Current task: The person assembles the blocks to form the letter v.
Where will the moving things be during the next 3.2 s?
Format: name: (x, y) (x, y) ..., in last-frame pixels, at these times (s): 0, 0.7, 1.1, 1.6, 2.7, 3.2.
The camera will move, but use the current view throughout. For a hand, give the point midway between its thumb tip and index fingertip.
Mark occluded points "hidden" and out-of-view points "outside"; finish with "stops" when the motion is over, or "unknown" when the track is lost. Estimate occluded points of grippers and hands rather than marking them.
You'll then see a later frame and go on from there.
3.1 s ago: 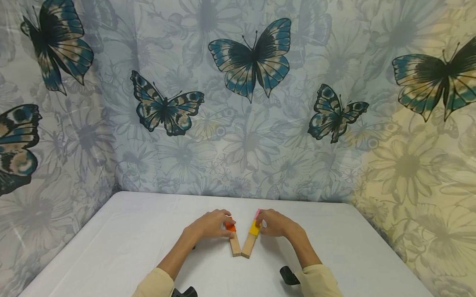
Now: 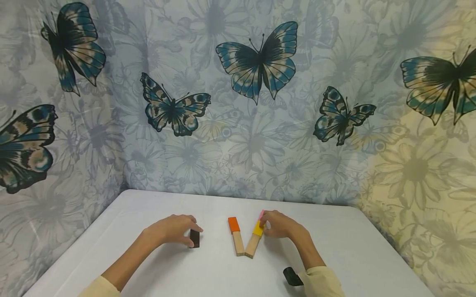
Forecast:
dark brown block: (195, 238) (195, 239) (194, 239) (219, 216) (231, 212) (232, 211)
left hand: (202, 242) (202, 247) (202, 246) (226, 221) (240, 216) (239, 219)

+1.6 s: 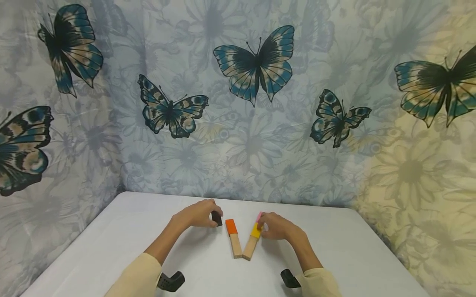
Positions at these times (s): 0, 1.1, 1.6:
dark brown block: (216, 218) (228, 214) (229, 213)
left hand: (224, 223) (237, 218) (236, 221)

